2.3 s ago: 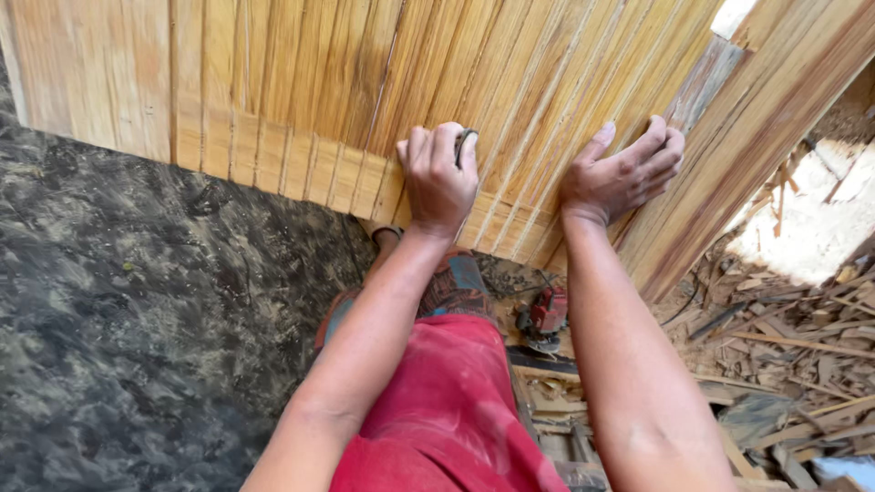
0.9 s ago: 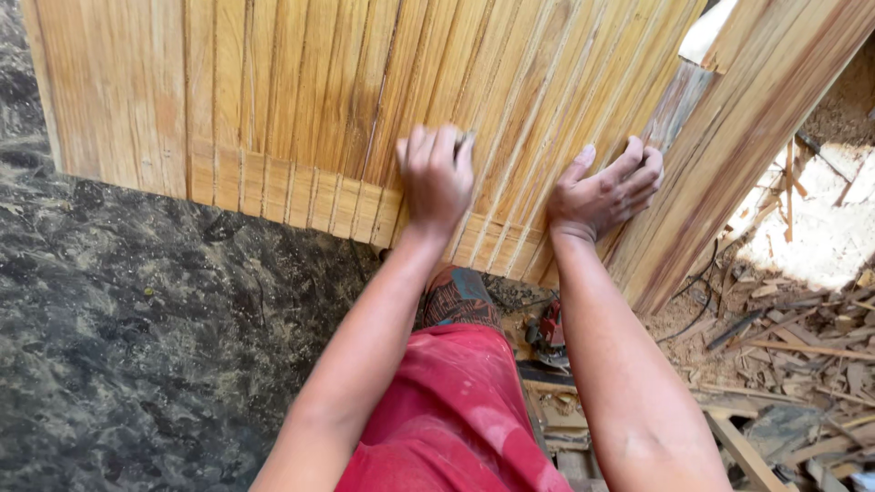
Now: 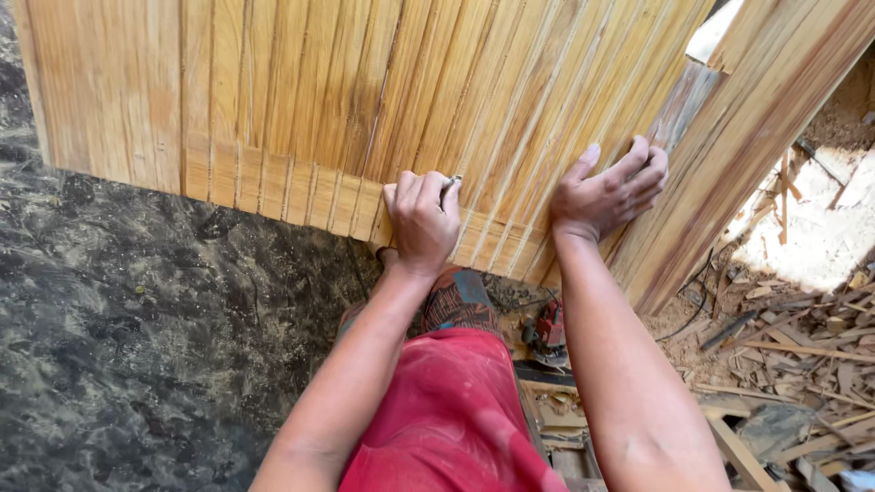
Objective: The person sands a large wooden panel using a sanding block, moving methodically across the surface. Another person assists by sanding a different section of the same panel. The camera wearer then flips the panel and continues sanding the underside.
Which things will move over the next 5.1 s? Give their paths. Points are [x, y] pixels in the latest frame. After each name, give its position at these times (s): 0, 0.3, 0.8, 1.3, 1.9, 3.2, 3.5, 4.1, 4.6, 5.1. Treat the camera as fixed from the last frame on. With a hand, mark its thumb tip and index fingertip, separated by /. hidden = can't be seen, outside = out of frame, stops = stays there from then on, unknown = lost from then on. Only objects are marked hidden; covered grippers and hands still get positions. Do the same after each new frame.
dark folded sandpaper block: [450, 186] [469, 120] [464, 141] [467, 133] [502, 42] outside outside outside outside outside
left hand: [460, 160]/[456, 169] [474, 123]/[469, 130] [470, 125]/[468, 130] [477, 105]/[475, 107] [503, 32]/[501, 36] outside outside outside outside outside
right hand: [596, 144]/[645, 133] [598, 141]/[648, 132] [595, 140]/[647, 129] [599, 136]/[651, 123] [598, 139]/[651, 128] [602, 131]/[657, 119] [608, 127]/[664, 113] [640, 47]/[693, 23] outside outside

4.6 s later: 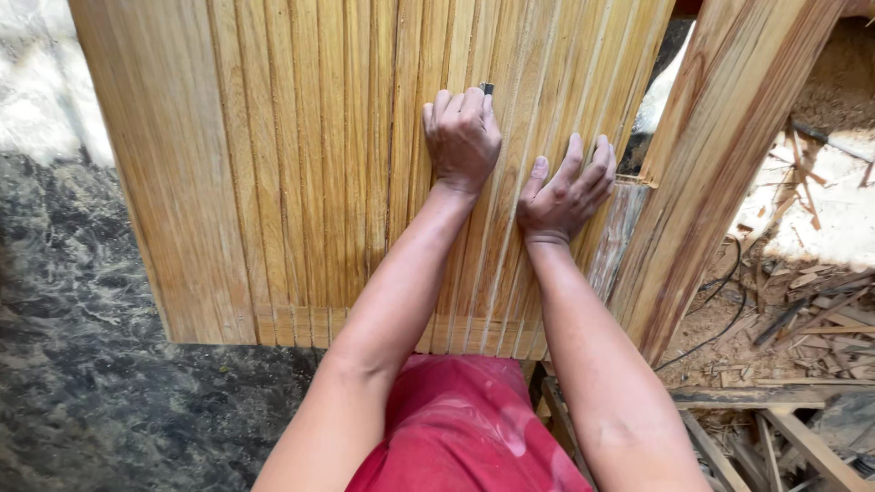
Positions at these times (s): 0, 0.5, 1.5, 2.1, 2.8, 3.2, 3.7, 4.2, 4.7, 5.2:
dark folded sandpaper block: [485, 93] [491, 72] [499, 106] [492, 120] [498, 69] [498, 70] [495, 79] [501, 33] [495, 27] [491, 12]
left hand: [481, 118]/[478, 123] [489, 79]/[489, 84] [431, 46]/outside [434, 42]/outside stops
right hand: [542, 164]/[580, 141] [542, 166]/[581, 142] [491, 115]/[507, 121] [499, 99]/[499, 108] [501, 82]/[499, 90] [502, 76]/[498, 84] [499, 66]/[499, 74] [508, 30]/[505, 36] [498, 10]/[498, 15] [488, 13]/[485, 24]

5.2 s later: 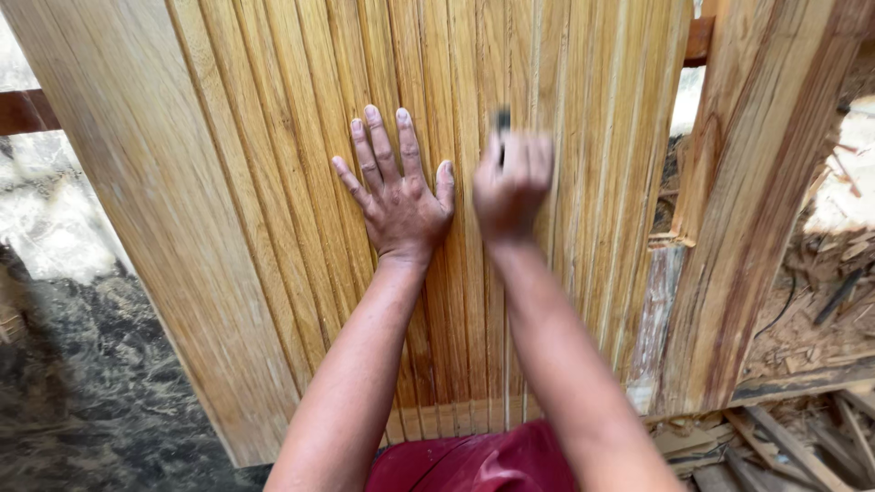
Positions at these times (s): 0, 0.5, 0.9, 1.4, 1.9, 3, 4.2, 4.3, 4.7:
dark folded sandpaper block: [502, 128] [503, 41] [509, 66] hidden hidden [507, 56] [508, 67] [507, 48] [510, 44]
right hand: [499, 130]/[498, 141] [505, 70]/[503, 79] [508, 94]/[507, 101] outside/[508, 0] outside [502, 59]/[503, 61] [512, 43]/[513, 46] [507, 37]/[503, 44] [516, 40]/[519, 39]

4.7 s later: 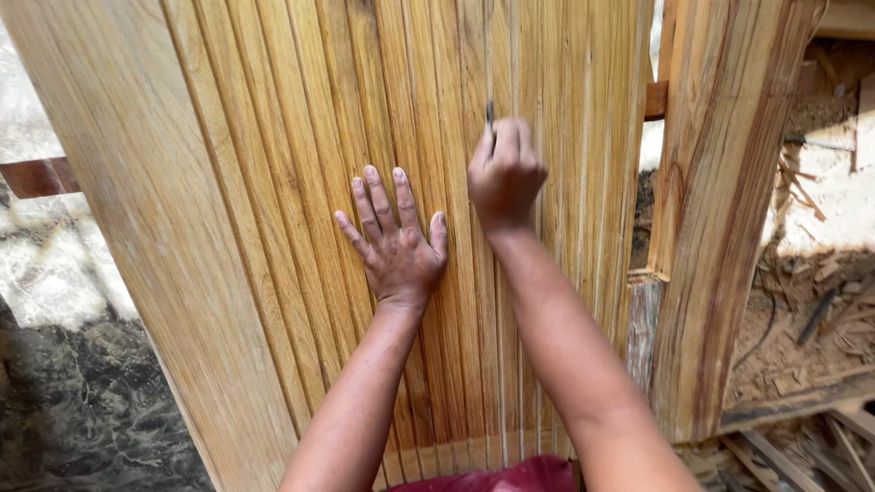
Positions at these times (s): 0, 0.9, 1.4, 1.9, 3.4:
dark folded sandpaper block: [489, 119] [504, 253] [503, 269] [507, 369] [508, 375]
left hand: [441, 217]/[396, 174] [441, 220]/[397, 178] [437, 220]/[394, 179] [439, 227]/[397, 188] [445, 264]/[412, 227]
right hand: [495, 116]/[498, 115] [506, 231]/[505, 238] [507, 279]/[509, 283] [513, 368]/[511, 379] [508, 387]/[509, 388]

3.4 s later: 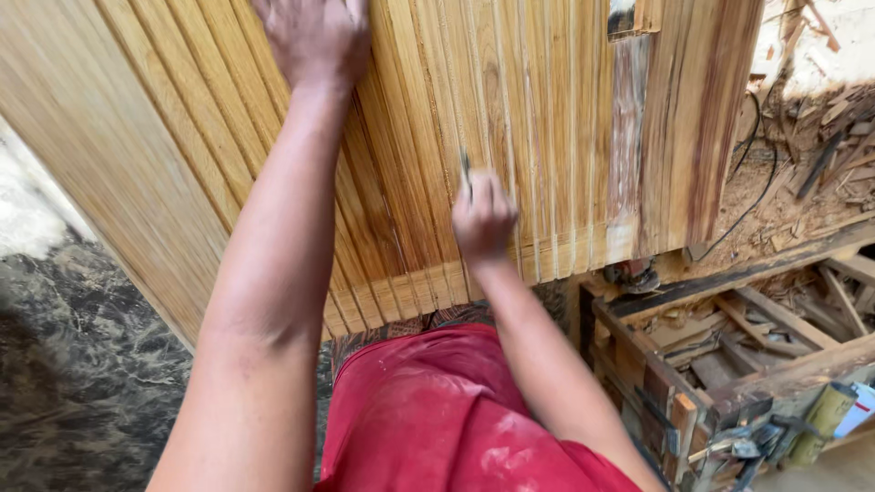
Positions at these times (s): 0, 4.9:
dark folded sandpaper block: [466, 171] [459, 261]
right hand: [468, 185]/[469, 186] [458, 248]/[458, 253]

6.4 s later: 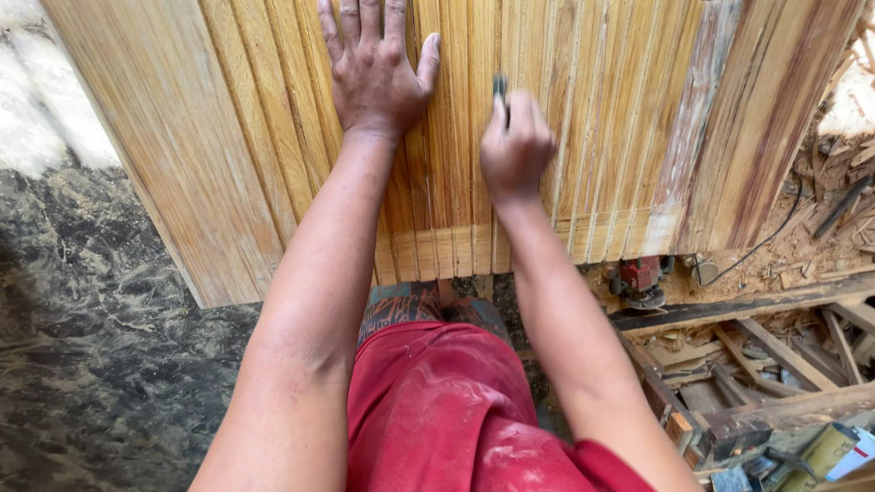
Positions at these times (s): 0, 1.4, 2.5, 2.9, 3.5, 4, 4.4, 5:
dark folded sandpaper block: [500, 93] [501, 180] [485, 176] [485, 142] [486, 167] [491, 114] [491, 77] [493, 79]
left hand: [431, 38]/outside [435, 47]/outside [487, 180]/[478, 183] [490, 162]/[485, 175] [491, 148]/[487, 160] [490, 121]/[487, 132] [492, 87]/[490, 98] [491, 62]/[489, 69]
right hand: [504, 108]/[501, 117] [500, 181]/[503, 189] [590, 54]/[649, 11] stops

